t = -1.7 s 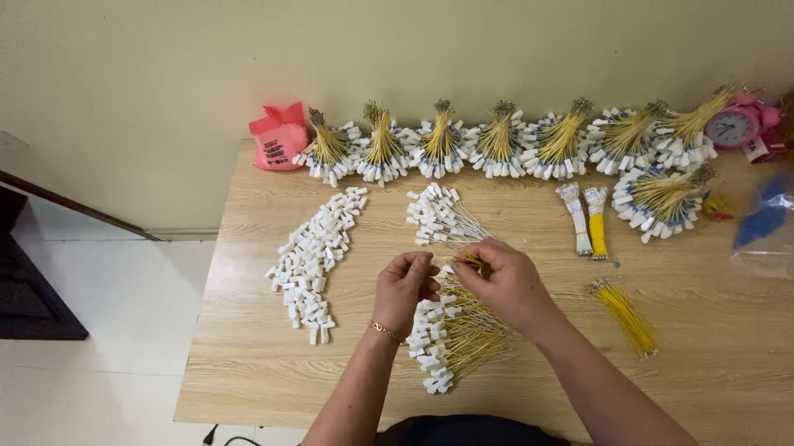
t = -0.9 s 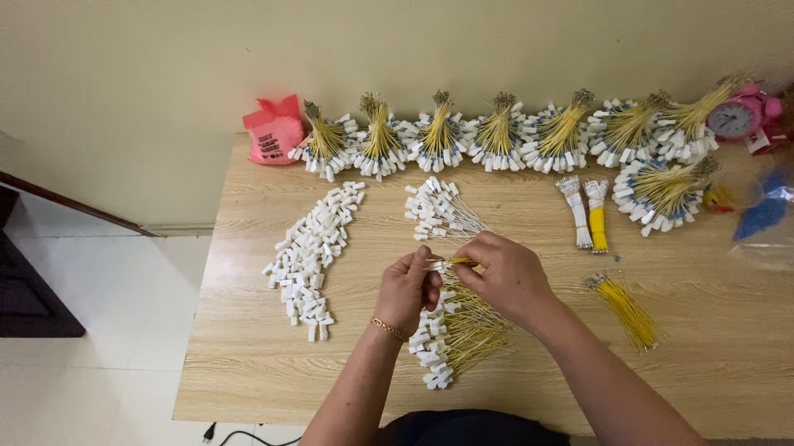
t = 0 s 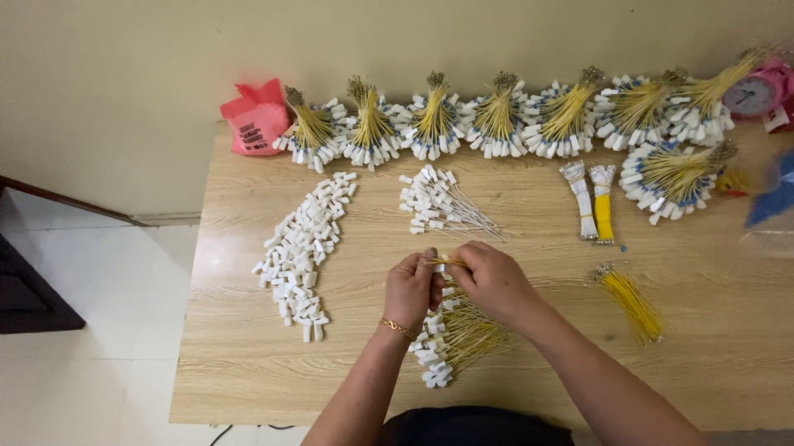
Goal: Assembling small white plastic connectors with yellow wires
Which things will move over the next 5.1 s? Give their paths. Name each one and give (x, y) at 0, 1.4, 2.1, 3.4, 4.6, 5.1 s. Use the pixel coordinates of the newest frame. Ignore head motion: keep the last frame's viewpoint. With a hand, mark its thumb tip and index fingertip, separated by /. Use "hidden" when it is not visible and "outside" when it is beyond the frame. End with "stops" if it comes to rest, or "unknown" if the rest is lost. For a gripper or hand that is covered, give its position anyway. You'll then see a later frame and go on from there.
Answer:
small bunch of yellow wires: (455, 263) (471, 247) (465, 253) (474, 263) (467, 257) (466, 258)
white connector with white wire: hidden (419, 227) (439, 242) (441, 259) stops
left hand: (433, 250)/(443, 265) (423, 235)/(424, 225) (442, 245)/(445, 242) (442, 258)/(442, 246) (433, 259)/(432, 246) (440, 261)/(438, 254)
right hand: (451, 268)/(453, 269) (472, 250)/(470, 252) (464, 256)/(460, 255) (459, 269)/(459, 263) (454, 264)/(456, 269) (458, 263)/(462, 269)

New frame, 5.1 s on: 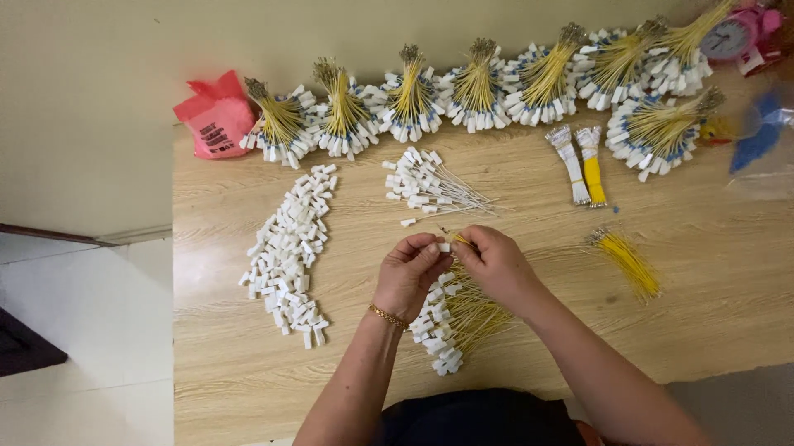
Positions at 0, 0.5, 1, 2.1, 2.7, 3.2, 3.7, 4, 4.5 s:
small bunch of yellow wires: (463, 240) (470, 232) (464, 225) (472, 239) (472, 236) (467, 237) (466, 237) (465, 236) (471, 226)
white connector with white wire: (408, 222) (406, 214) (403, 226) (443, 241) (438, 237) (439, 240) (440, 241) (443, 246) (444, 234)
left hand: (436, 247)/(433, 239) (417, 227)/(416, 217) (411, 225)/(412, 219) (439, 237)/(440, 235) (429, 237)/(434, 227) (429, 238)/(437, 229) (430, 241)/(434, 234) (436, 244)/(438, 240) (432, 220)/(431, 210)
right hand: (456, 247)/(460, 252) (471, 233)/(465, 228) (456, 221)/(455, 225) (453, 244)/(457, 244) (457, 240)/(463, 238) (452, 243)/(455, 241) (456, 242)/(459, 244) (456, 244)/(461, 247) (466, 226)/(466, 228)

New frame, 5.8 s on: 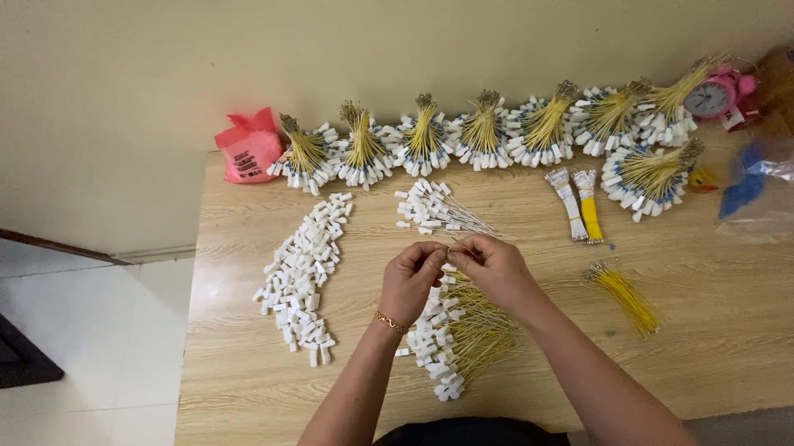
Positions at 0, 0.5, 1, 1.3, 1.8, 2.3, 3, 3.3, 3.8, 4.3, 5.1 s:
small bunch of yellow wires: (469, 253) (470, 255) (469, 250) (471, 248) (471, 252) (468, 250) (474, 266) (483, 240) (463, 251) stops
white connector with white wire: hidden hidden hidden hidden hidden (424, 230) (424, 230) (422, 230) (423, 250) (441, 254) (438, 257)
left hand: (441, 253)/(444, 251) (425, 247)/(431, 244) (428, 247)/(435, 245) (421, 246)/(431, 242) (428, 249)/(437, 247) (433, 250)/(439, 249) (426, 246)/(420, 233) (428, 246)/(425, 237) (429, 255)/(428, 245) (436, 254)/(438, 249) (428, 254)/(436, 248)
right hand: (452, 256)/(452, 253) (458, 256)/(459, 252) (457, 252)/(455, 249) (461, 253)/(459, 248) (458, 254)/(457, 253) (457, 252)/(455, 252) (469, 273)/(466, 273) (476, 247)/(476, 239) (454, 247)/(448, 245) (455, 250)/(449, 247) (453, 254)/(452, 252)

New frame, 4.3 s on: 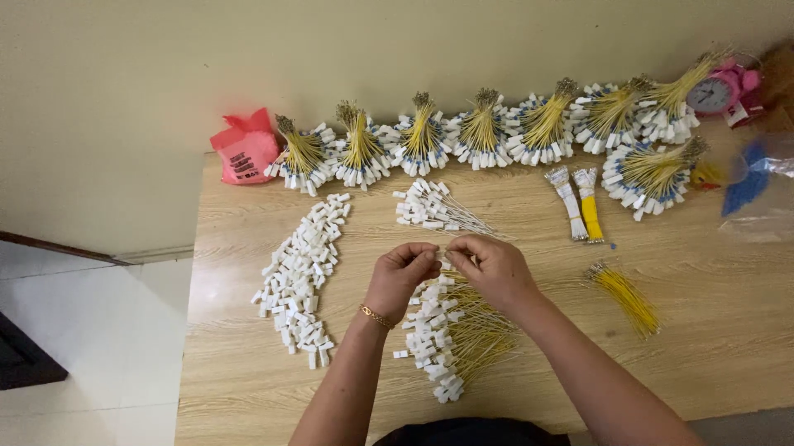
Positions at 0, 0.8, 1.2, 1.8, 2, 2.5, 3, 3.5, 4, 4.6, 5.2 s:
small bunch of yellow wires: hidden hidden hidden hidden hidden (611, 283) (631, 273) (633, 241) (472, 239) (470, 243) (478, 248)
white connector with white wire: hidden hidden hidden hidden (401, 224) (405, 231) (402, 239) (388, 239) (453, 243) (448, 249) (434, 251)
left hand: (434, 256)/(436, 251) (426, 256)/(434, 250) (431, 257)/(436, 252) (426, 245)/(422, 239) (401, 228)/(398, 216) (408, 236)/(404, 229) (403, 245)/(403, 232) (387, 244)/(391, 233) (450, 246)/(448, 236) (446, 250)/(448, 250) (440, 251)/(437, 246)
right hand: (452, 253)/(446, 249) (451, 257)/(450, 255) (452, 257)/(451, 256) (465, 264)/(466, 267) (473, 267)/(474, 265) (605, 292)/(623, 280) (640, 276)/(642, 268) (626, 243)/(627, 243) (473, 241)/(473, 253) (467, 246)/(466, 263) (468, 257)/(464, 255)

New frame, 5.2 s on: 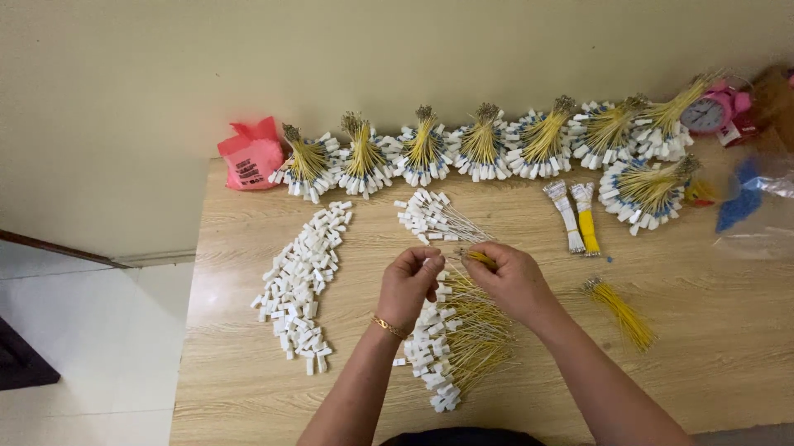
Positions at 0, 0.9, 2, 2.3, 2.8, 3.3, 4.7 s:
small bunch of yellow wires: (479, 258) (474, 263) (471, 271) (467, 277) (516, 233) (487, 252) (479, 266)
white connector with white wire: (435, 260) (444, 268) (452, 278) (449, 285) (443, 270) (443, 270) hidden
white connector with white wire: (423, 238) (423, 238) (423, 238) (423, 238) (421, 246) (418, 246) (435, 267)
left hand: (441, 260)/(438, 255) (439, 267)/(443, 257) (447, 278)/(449, 270) (446, 284)/(446, 278) (423, 253)/(425, 245) (420, 252)/(420, 245) (436, 270)/(440, 256)
right hand: (469, 266)/(465, 264) (471, 265)/(464, 262) (466, 280)/(468, 279) (463, 288)/(462, 284) (514, 227)/(501, 233) (481, 256)/(478, 260) (465, 272)/(467, 269)

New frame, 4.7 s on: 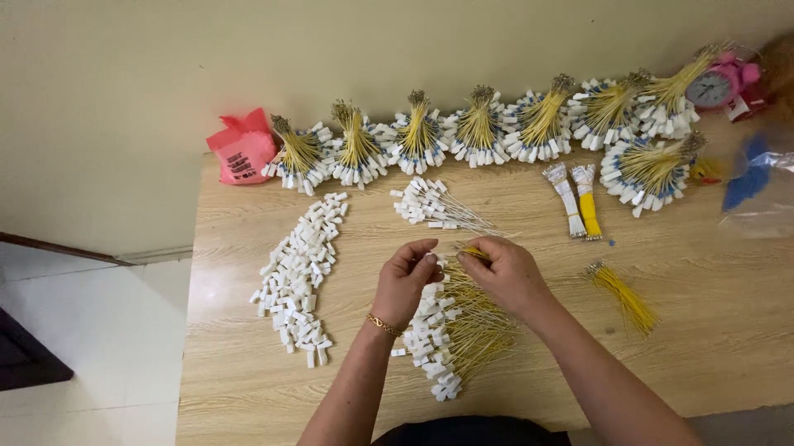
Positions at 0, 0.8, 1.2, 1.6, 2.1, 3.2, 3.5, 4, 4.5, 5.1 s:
small bunch of yellow wires: (475, 253) (473, 252) (472, 253) (468, 254) (510, 227) (473, 236) (463, 246) stops
white connector with white wire: (432, 255) (439, 258) (447, 261) (448, 262) (442, 265) hidden hidden hidden hidden hidden
white connector with white wire: hidden hidden hidden hidden (436, 222) (433, 239) (444, 249) (439, 251) (432, 253) (433, 254)
left hand: (432, 258)/(436, 243) (437, 264)/(441, 250) (440, 265)/(445, 253) (441, 265)/(445, 255) (440, 266)/(447, 261) (432, 238)/(438, 233) (442, 252)/(444, 251) (440, 252)/(443, 253) (424, 246)/(431, 246) (420, 241)/(434, 247)
right hand: (461, 259)/(463, 256) (462, 261)/(461, 260) (456, 261)/(461, 263) (461, 264)/(466, 271) (501, 227)/(497, 229) (465, 241)/(464, 252) (455, 250)/(454, 256) (444, 255)/(448, 256) (457, 255)/(457, 256) (451, 256)/(455, 249)

